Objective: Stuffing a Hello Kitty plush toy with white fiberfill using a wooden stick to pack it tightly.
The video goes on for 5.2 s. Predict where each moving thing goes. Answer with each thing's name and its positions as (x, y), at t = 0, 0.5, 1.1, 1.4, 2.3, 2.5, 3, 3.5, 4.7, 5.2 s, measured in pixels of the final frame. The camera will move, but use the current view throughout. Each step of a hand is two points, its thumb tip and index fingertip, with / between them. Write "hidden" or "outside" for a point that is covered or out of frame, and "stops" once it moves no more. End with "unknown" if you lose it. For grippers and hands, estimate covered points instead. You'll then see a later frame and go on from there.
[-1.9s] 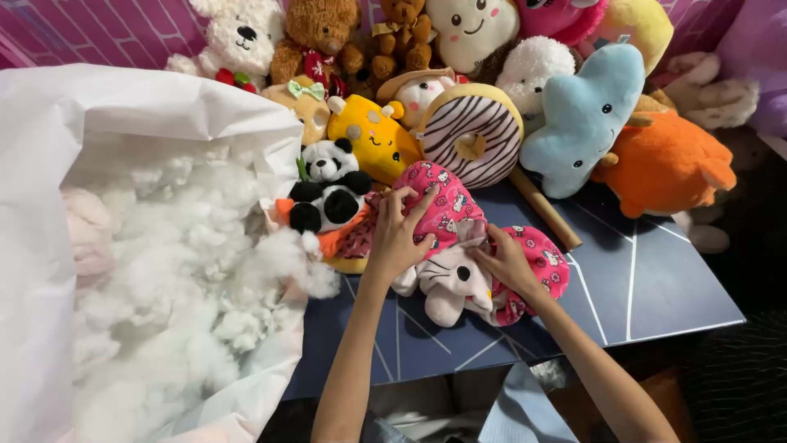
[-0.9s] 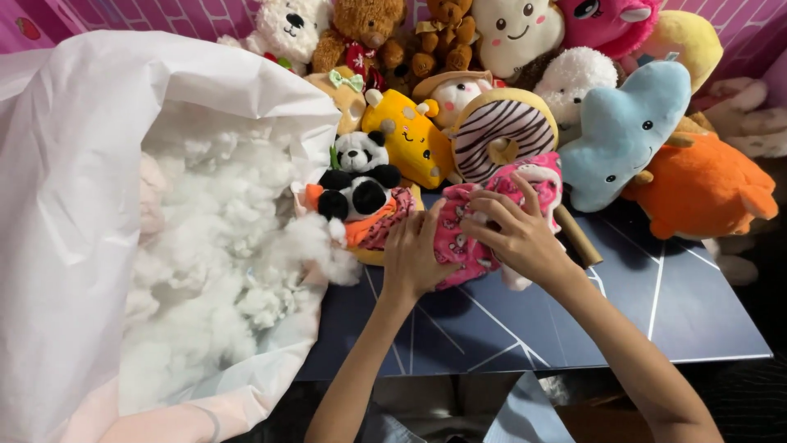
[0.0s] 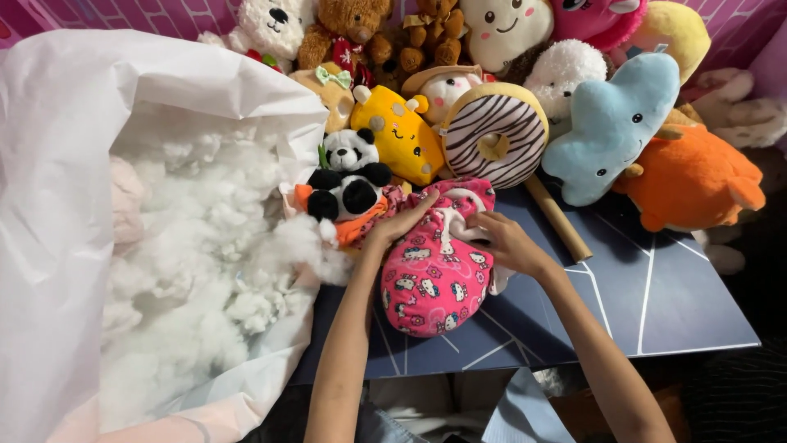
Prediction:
pink Hello Kitty plush toy: (439, 261) (436, 247) (427, 248) (429, 250) (437, 244) (439, 246) (438, 244) (441, 246) (441, 250) (457, 252)
left hand: (440, 189)/(429, 204) (440, 195)/(430, 168) (435, 213)/(433, 206) (431, 243)/(437, 212) (431, 215)/(448, 205) (439, 221)/(454, 190) (424, 207)/(433, 189) (423, 213)/(427, 190) (424, 224)/(428, 162) (463, 212)/(478, 156)
right hand: (466, 247)/(467, 227) (454, 244)/(467, 228) (453, 239)/(459, 232) (465, 235)/(462, 215) (456, 221)/(457, 205) (472, 213)/(472, 192) (459, 212)/(464, 197) (448, 211)/(460, 193) (476, 205)/(463, 179) (470, 210)/(480, 181)

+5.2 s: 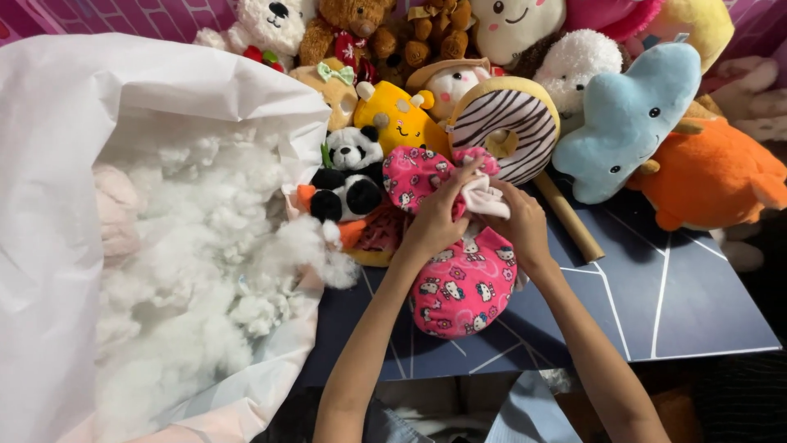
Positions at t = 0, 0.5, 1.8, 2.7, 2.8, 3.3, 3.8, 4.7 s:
pink Hello Kitty plush toy: (462, 256) (460, 260) (449, 258) stops
left hand: (469, 215)/(485, 158) (462, 208)/(448, 151) (434, 207)/(411, 188) (442, 217)/(440, 199) (451, 216)/(435, 181) (426, 214)/(429, 200) (427, 213)/(432, 204) (427, 212)/(431, 197)
right hand: (476, 212)/(486, 182) (471, 212)/(481, 189) (458, 222)/(473, 177) (474, 208)/(486, 193) (471, 212)/(484, 189) (451, 220)/(437, 187) (458, 206)/(468, 151) (450, 195)/(447, 188)

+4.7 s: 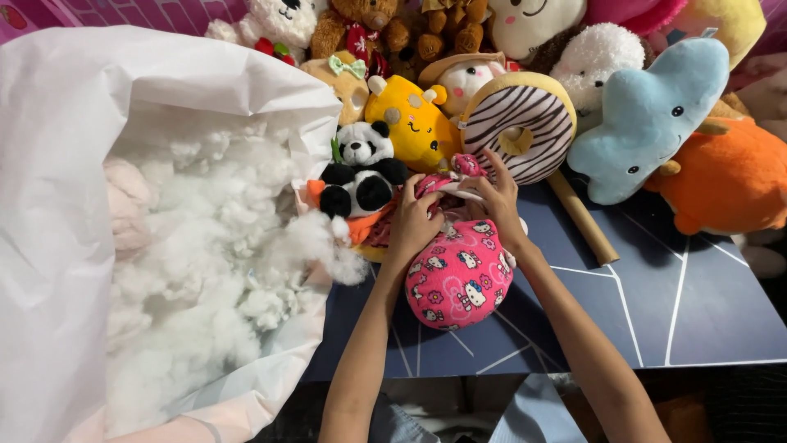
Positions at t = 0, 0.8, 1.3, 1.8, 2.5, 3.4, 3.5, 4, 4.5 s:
clump of white fiberfill: (323, 247) (323, 247) (323, 247) (323, 247) (323, 247) (296, 260) (300, 249) (420, 182) (318, 293)
left hand: (440, 212)/(443, 197) (438, 212)/(438, 204) (448, 205)/(451, 192) (418, 217)/(420, 193) (240, 355)/(210, 305) (251, 315)/(261, 266) (256, 316)/(263, 269) (294, 317)/(290, 273) (250, 359)/(250, 300)
right hand: (464, 196)/(461, 188) (463, 201)/(464, 198) (458, 209)/(453, 194) (482, 202)/(474, 194) (363, 291)/(342, 235) (309, 266)/(298, 261) (318, 257)/(307, 252) (423, 219)/(415, 189) (334, 289)/(326, 289)

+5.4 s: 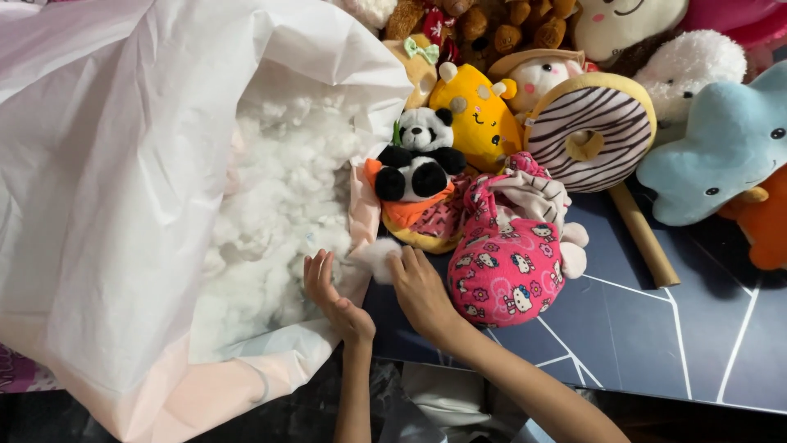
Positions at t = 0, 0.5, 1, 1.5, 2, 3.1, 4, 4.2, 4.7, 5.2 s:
clump of white fiberfill: (378, 260) (528, 168) (507, 202) (512, 199) hidden hidden hidden hidden hidden hidden
left hand: (337, 310)/(329, 252) (485, 198)/(486, 192) (491, 213)/(494, 206) (496, 200)/(502, 193) (507, 205)/(501, 198) (491, 203)/(506, 187) (497, 204)/(502, 197) (497, 203)/(509, 190) (478, 181)/(489, 169) (302, 347)/(268, 312)
right hand: (401, 269)/(393, 261) (524, 202)/(533, 155) (519, 205)/(518, 202) (524, 224)/(511, 197) (525, 191)/(526, 165) (520, 202)/(524, 175) (523, 192)/(529, 175) (534, 201)/(535, 174) (548, 207)/(557, 153) (397, 282)/(393, 223)

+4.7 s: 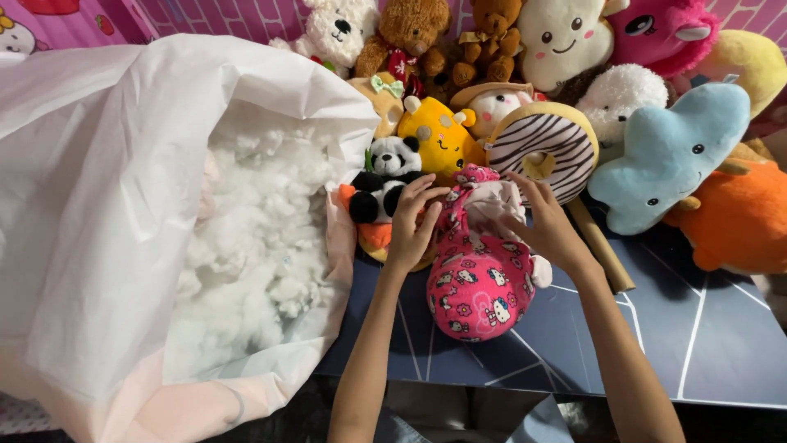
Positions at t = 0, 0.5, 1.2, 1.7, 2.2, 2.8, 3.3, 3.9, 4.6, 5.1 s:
clump of white fiberfill: hidden hidden (282, 291) (301, 262) (441, 205) (466, 224) (469, 223) (480, 218) stops
left hand: (438, 201)/(448, 190) (276, 365)/(243, 333) (259, 371)/(231, 342) (268, 368)/(237, 332) (358, 279)/(338, 241) (464, 222)/(460, 192) (470, 210)/(460, 184) (480, 228)/(466, 173) (465, 222)/(459, 175) (480, 218)/(472, 175)
right hand: (504, 222)/(508, 173) (365, 296)/(359, 241) (305, 292)/(289, 287) (315, 273)/(307, 247) (439, 236)/(445, 199) (472, 242)/(470, 218) (487, 219)/(484, 218) (485, 233)/(496, 193) (478, 224)/(482, 201) (496, 215)/(493, 201)

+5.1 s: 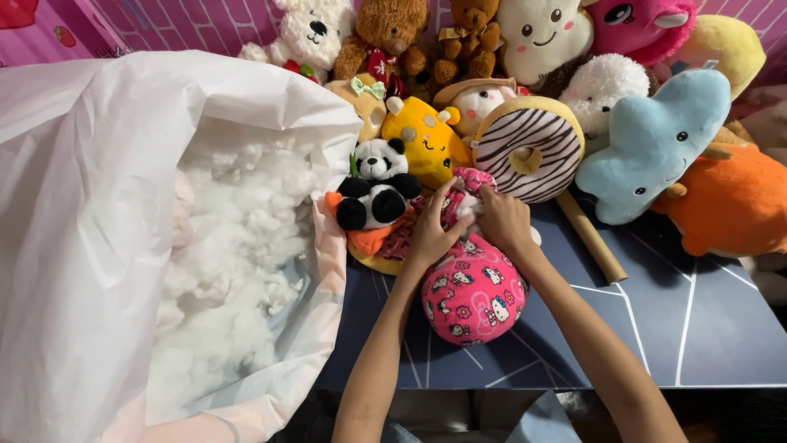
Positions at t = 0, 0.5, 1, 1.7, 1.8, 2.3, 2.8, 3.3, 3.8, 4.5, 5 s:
brown tube-shaped stick: (592, 236) (592, 236) (592, 236) (592, 236) (592, 236) (592, 236) (592, 236) (589, 224) (510, 241) (529, 228) (503, 233)
left hand: (471, 218)/(459, 175) (452, 220)/(442, 172) (449, 222)/(436, 175) (456, 226)/(461, 177) (456, 228)/(463, 177) (450, 223)/(458, 206) (455, 225)/(462, 201) (454, 224)/(464, 202) (450, 228)/(466, 198) (449, 228)/(460, 198) (449, 232)/(460, 198)
right hand: (485, 213)/(482, 199) (481, 219)/(478, 200) (466, 234)/(475, 200) (471, 220)/(485, 200) (473, 214)/(486, 200) (485, 224)/(490, 196) (577, 226)/(594, 212) (599, 214)/(607, 209) (500, 240)/(500, 234) (529, 216)/(522, 215) (488, 225)/(491, 225)

